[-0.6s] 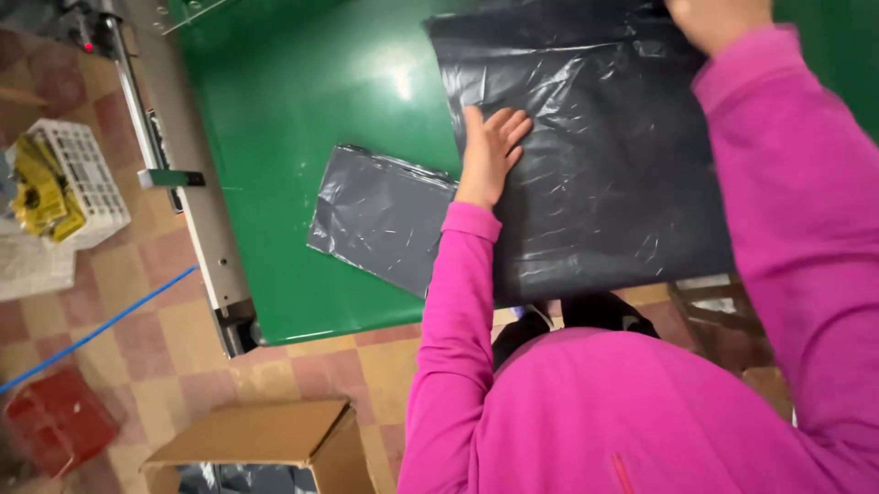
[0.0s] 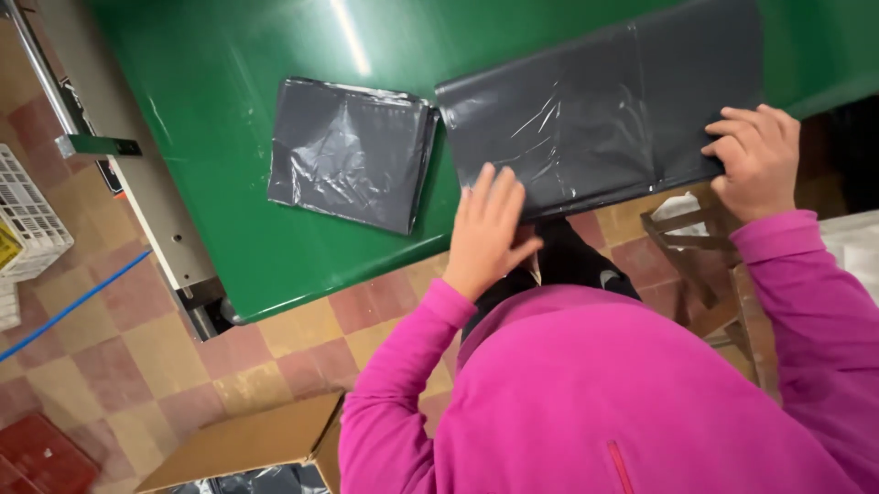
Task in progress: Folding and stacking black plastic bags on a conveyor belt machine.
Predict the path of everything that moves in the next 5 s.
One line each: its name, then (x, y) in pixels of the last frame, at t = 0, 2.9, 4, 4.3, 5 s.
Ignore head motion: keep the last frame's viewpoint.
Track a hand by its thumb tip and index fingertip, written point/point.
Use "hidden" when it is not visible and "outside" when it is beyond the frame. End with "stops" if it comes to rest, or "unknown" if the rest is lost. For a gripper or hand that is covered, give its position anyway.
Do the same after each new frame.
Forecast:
black plastic bag: (604, 113) (504, 144) (504, 138) (516, 130) (547, 126)
left hand: (529, 228)/(507, 173) (426, 131)/(407, 125) (428, 149)/(402, 144) (185, 177)/(159, 188) (162, 140)/(101, 129)
right hand: (721, 152)/(716, 158) outside (584, 143)/(582, 136) (580, 124)/(579, 122) (624, 111)/(609, 114)

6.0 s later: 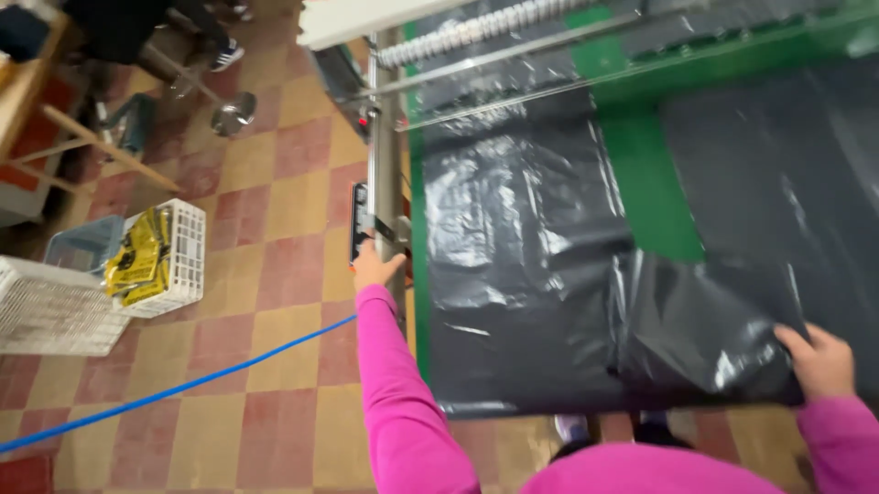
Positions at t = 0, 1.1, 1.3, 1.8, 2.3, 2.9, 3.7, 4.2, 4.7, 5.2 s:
black plastic bag: (703, 327) (706, 312) (704, 312) (715, 307) (739, 360) (747, 369) (713, 328) (731, 328) (718, 319) (664, 325)
left hand: (403, 260)/(372, 241) (645, 321)/(624, 319) (650, 314)/(621, 306) (649, 309)/(628, 295) (674, 426)/(688, 408) (676, 410)/(689, 404) (655, 320)/(633, 326) (647, 304)/(626, 303) (642, 297)/(629, 306) (632, 296)/(603, 289)
right hand: (780, 330)/(783, 326) (767, 319)/(774, 325) (761, 314)/(777, 319) (787, 312)/(801, 295) (838, 406)/(801, 385) (832, 435)/(794, 410) (782, 365)/(803, 385) (780, 338)/(806, 302) (774, 327)/(804, 290) (681, 351)/(694, 297)

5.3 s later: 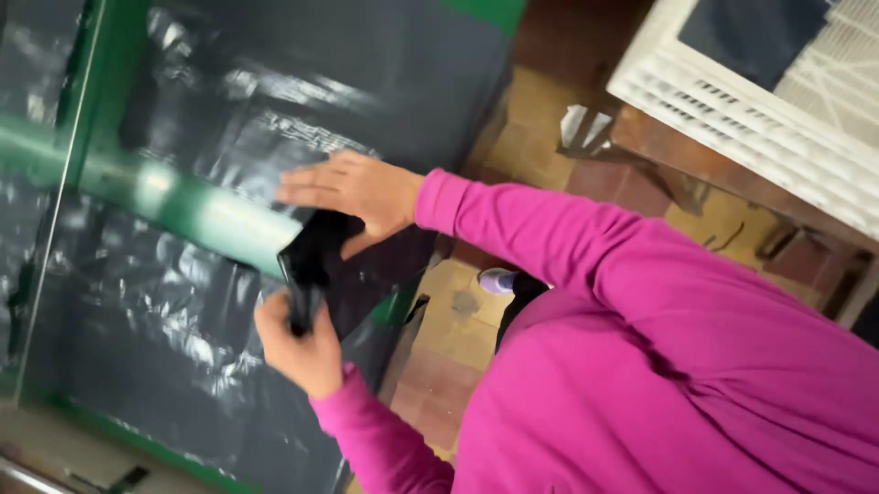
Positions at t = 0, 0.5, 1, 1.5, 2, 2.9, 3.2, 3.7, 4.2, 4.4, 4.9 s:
black plastic bag: (330, 268) (755, 58) (689, 64) hidden hidden hidden hidden hidden hidden hidden hidden
black plastic bag: (316, 103) (316, 103) (316, 103) (402, 77) (433, 138) (440, 139) (437, 213) (324, 31) (323, 11) (348, 35) (342, 74)
left hand: (316, 296)/(287, 294) (459, 250)/(411, 255) (410, 255)/(385, 259) (471, 252)/(467, 250) (485, 275)/(489, 266) (466, 296)/(470, 303) (373, 308)/(396, 284) (286, 163)/(270, 161) (304, 156)/(268, 149) (313, 157)/(278, 152) (373, 70)/(352, 64)
right hand: (350, 262)/(287, 203) (826, 55)/(845, 31) (712, 75)/(705, 64) (527, 83)/(521, 78) (542, 116)/(524, 111) (578, 161)/(568, 164) unknown

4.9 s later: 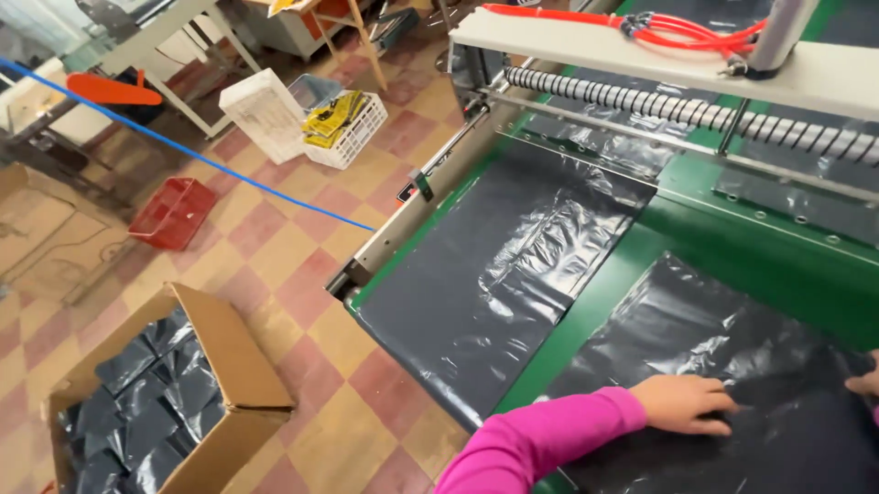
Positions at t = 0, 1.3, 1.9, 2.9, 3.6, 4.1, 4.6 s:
black plastic bag: (714, 391) (722, 434) (716, 442) (763, 474) stops
black plastic bag: (501, 268) (501, 268) (501, 268) (501, 268) (491, 324) (393, 307) (521, 249)
left hand: (719, 428)/(724, 407) (694, 381)/(712, 350) (572, 444)/(567, 437) (519, 426)/(504, 430) (438, 322)/(441, 327) (373, 333)/(381, 321) (437, 207)/(464, 209)
right hand: (829, 380)/(836, 366) (699, 401)/(749, 382) (606, 470)/(639, 429) outside (516, 430)/(526, 433) (476, 457)/(530, 436) (722, 355)/(711, 335)

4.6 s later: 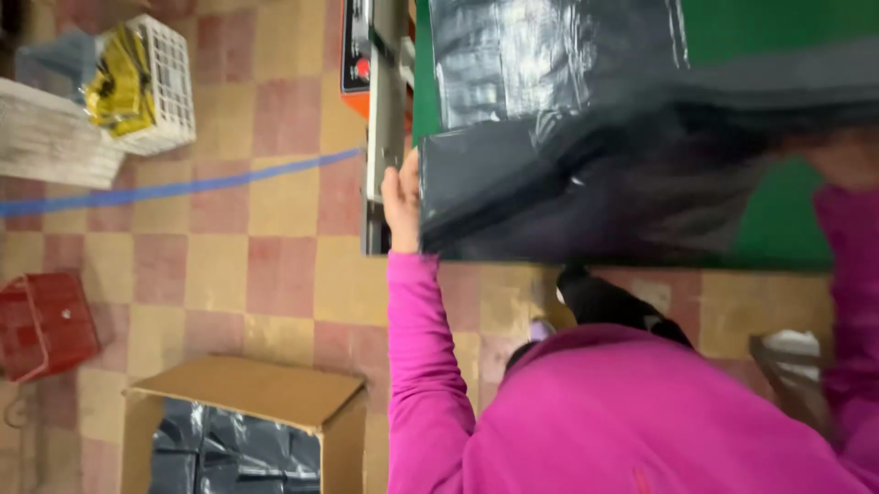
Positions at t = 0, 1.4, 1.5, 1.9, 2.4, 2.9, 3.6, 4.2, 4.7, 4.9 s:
black plastic bag: (577, 151) (550, 74) (553, 100) (577, 161) (579, 168) (570, 164) (602, 185) (741, 223) (862, 152) (857, 162)
left hand: (389, 171)/(423, 148) (580, 104)/(571, 76) (555, 94)/(551, 75) (422, 141)/(457, 138) (549, 166)/(538, 128) (481, 264)/(475, 260) (527, 160)/(510, 167) (669, 170)/(676, 161) (809, 88)/(776, 87) (817, 100)/(777, 96)

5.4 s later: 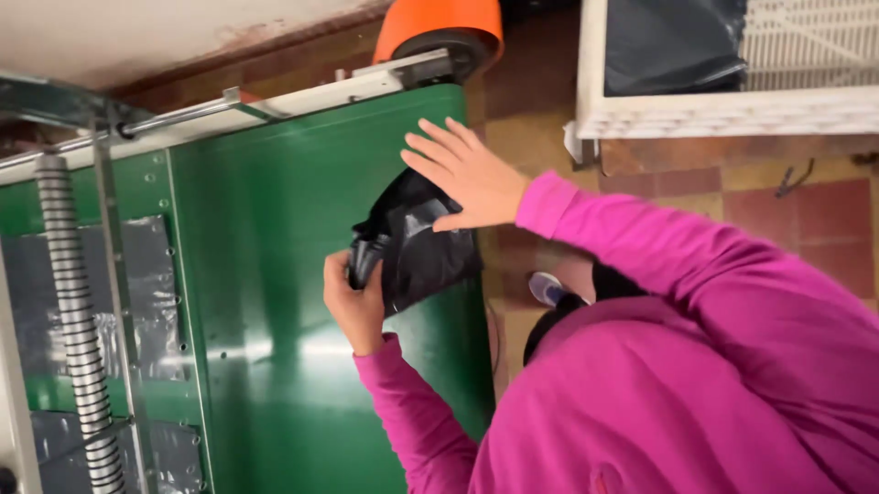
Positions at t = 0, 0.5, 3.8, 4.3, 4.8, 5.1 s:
black plastic bag: (416, 240) (612, 191) hidden hidden hidden hidden
left hand: (371, 259)/(351, 259) (443, 265)/(412, 243) outside outside (376, 464)/(356, 452) (404, 402)/(399, 395)
right hand: (439, 231)/(407, 155) (657, 163)/(663, 154) unknown

